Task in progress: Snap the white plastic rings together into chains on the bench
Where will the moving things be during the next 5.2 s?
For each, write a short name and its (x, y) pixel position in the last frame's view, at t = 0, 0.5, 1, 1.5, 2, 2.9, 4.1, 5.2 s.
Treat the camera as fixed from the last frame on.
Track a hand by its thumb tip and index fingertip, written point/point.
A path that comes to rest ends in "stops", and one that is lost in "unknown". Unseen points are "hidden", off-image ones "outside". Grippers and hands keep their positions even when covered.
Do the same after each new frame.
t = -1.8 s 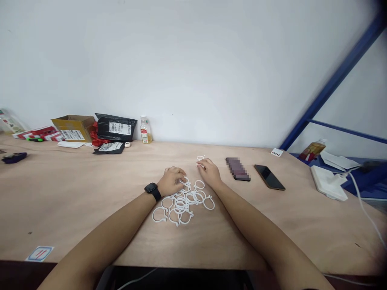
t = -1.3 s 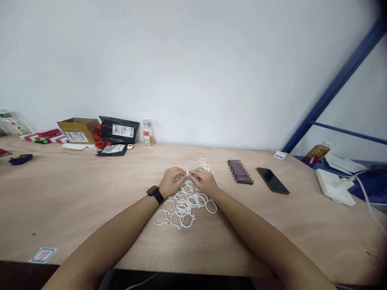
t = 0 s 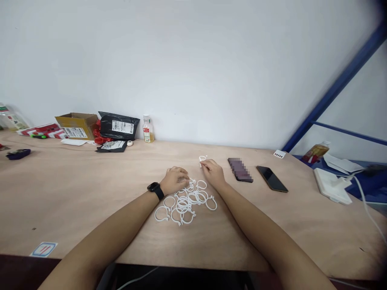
white plastic ring: (188, 180) (187, 169) (188, 175) (188, 176) (189, 176) (196, 156) stops
white plastic ring: hidden hidden hidden hidden (188, 186) (190, 185) (200, 165) hidden
left hand: (189, 181)/(189, 180) (187, 175)/(189, 174) (189, 174)/(189, 177) (189, 174)/(188, 177) (190, 173)/(188, 174) (185, 181)/(188, 182) (187, 179)/(187, 180) (189, 174)/(190, 175)
right hand: (203, 164)/(199, 163) (192, 170)/(189, 164) (189, 173)/(186, 171) (189, 173)/(186, 173) (189, 172)/(187, 172) (200, 181)/(192, 181) (200, 166)/(197, 163) (190, 174)/(188, 175)

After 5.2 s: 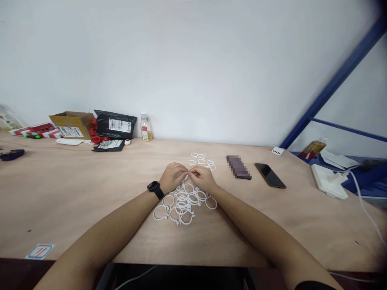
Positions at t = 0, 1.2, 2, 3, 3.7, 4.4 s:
white plastic ring: hidden (189, 172) (189, 175) (192, 162) (192, 162) hidden
white plastic ring: hidden (183, 186) (183, 186) (183, 175) (186, 176) (194, 166)
left hand: (188, 173)/(188, 173) (187, 172)/(188, 168) (187, 173)/(187, 174) (183, 171)/(185, 171) (187, 173)/(188, 174) (179, 173)/(183, 171)
right hand: (189, 173)/(187, 173) (191, 169)/(189, 169) (189, 172)/(188, 173) (189, 172)/(184, 168) (188, 173)/(188, 173) (196, 166)/(192, 165)

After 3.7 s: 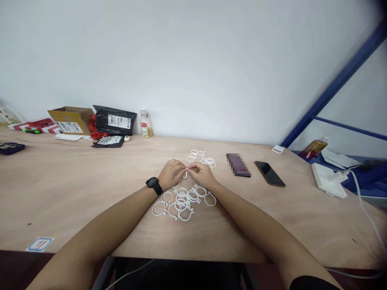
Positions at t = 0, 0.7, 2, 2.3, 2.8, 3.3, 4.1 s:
white plastic ring: (186, 173) (193, 163) hidden hidden hidden hidden hidden
white plastic ring: (175, 182) (176, 181) (184, 172) (185, 172) (187, 170) (197, 162) hidden
white plastic ring: hidden hidden hidden hidden hidden (173, 173) (185, 172)
left hand: (186, 170)/(188, 171) (179, 170)/(182, 167) (186, 169)/(189, 169) (186, 168)/(188, 169) (185, 167)/(188, 165) (172, 172)/(173, 173) (185, 170)/(187, 169)
right hand: (187, 169)/(187, 170) (195, 163)/(191, 162) (187, 169)/(188, 170) (187, 168)/(188, 170) (189, 166)/(187, 166) (196, 163)/(193, 162) (187, 169)/(185, 169)

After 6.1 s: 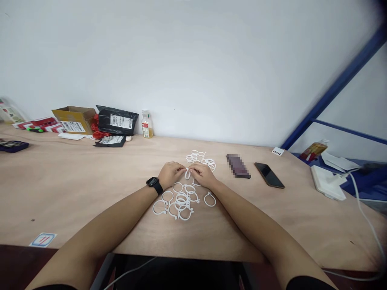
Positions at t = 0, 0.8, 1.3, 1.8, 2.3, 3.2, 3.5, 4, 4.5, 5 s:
white plastic ring: (187, 173) (187, 172) (190, 159) hidden hidden hidden hidden hidden hidden hidden
white plastic ring: (197, 182) (197, 182) (197, 181) (189, 176) (188, 171) (192, 163) (187, 165) (187, 165) hidden hidden
white plastic ring: hidden hidden hidden (190, 189) (190, 189) (190, 188) (187, 185) (186, 180) (186, 174) (189, 176)
left hand: (187, 170)/(186, 171) (187, 169)/(186, 170) (187, 173)/(188, 173) (186, 173)/(187, 174) (187, 171)/(187, 172) (192, 188)/(190, 186) (188, 179)/(187, 179) (181, 169)/(182, 174) (184, 172)/(186, 171) (188, 172)/(187, 172)
right hand: (190, 170)/(186, 171) (189, 169)/(186, 169) (197, 175)/(191, 174) (192, 178)/(189, 176) (189, 170)/(186, 170) (197, 163)/(194, 161) (192, 166)/(190, 166) (185, 184)/(184, 175) (187, 177)/(185, 172) (188, 172)/(187, 174)

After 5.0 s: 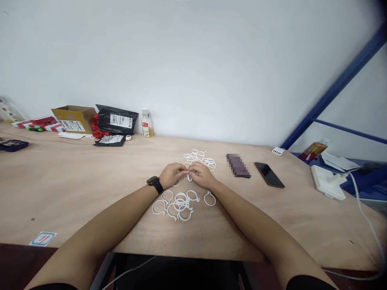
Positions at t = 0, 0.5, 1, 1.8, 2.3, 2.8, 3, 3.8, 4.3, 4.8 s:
white plastic ring: (189, 176) (189, 175) (187, 173) (188, 166) hidden hidden hidden hidden hidden hidden
white plastic ring: hidden hidden hidden (181, 171) (184, 169) (185, 169) (185, 169) (186, 169) (190, 163) hidden
white plastic ring: (192, 195) (192, 195) (192, 195) (192, 195) (192, 195) (192, 195) (192, 195) (192, 195) (191, 192) (183, 170)
left hand: (188, 172)/(187, 172) (186, 171)/(187, 172) (187, 169)/(187, 170) (181, 168)/(182, 168) (185, 173)/(187, 168) (184, 171)/(187, 167) (186, 170)/(186, 166) (186, 169)/(187, 170) (193, 193)/(192, 189) (182, 167)/(183, 167)
right hand: (188, 172)/(187, 173) (189, 171)/(187, 173) (188, 169)/(186, 171) (189, 168)/(189, 166) (188, 170)/(186, 168) (188, 171)/(185, 170) (187, 172)/(185, 169) (189, 169)/(186, 169) (197, 163)/(193, 162) (188, 172)/(186, 166)

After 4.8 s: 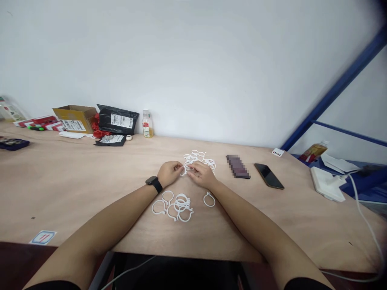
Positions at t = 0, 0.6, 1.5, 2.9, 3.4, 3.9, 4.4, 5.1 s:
white plastic ring: (183, 170) (185, 168) (187, 170) (193, 169) hidden hidden hidden hidden
white plastic ring: (209, 200) (209, 200) (209, 200) (207, 195) (189, 166) (185, 169) (186, 171) (188, 171)
left hand: (182, 167)/(183, 167) (185, 168)/(187, 163) (186, 169)/(188, 169) (203, 207)/(205, 200) (189, 169)/(189, 173) (186, 162)/(187, 172) (185, 167)/(184, 178) (187, 169)/(187, 169)
right hand: (188, 172)/(186, 167) (188, 170)/(185, 168) (189, 168)/(187, 168) (197, 162)/(194, 163) (197, 163)/(192, 160) (189, 171)/(186, 166) (188, 173)/(185, 169) (189, 169)/(186, 168)

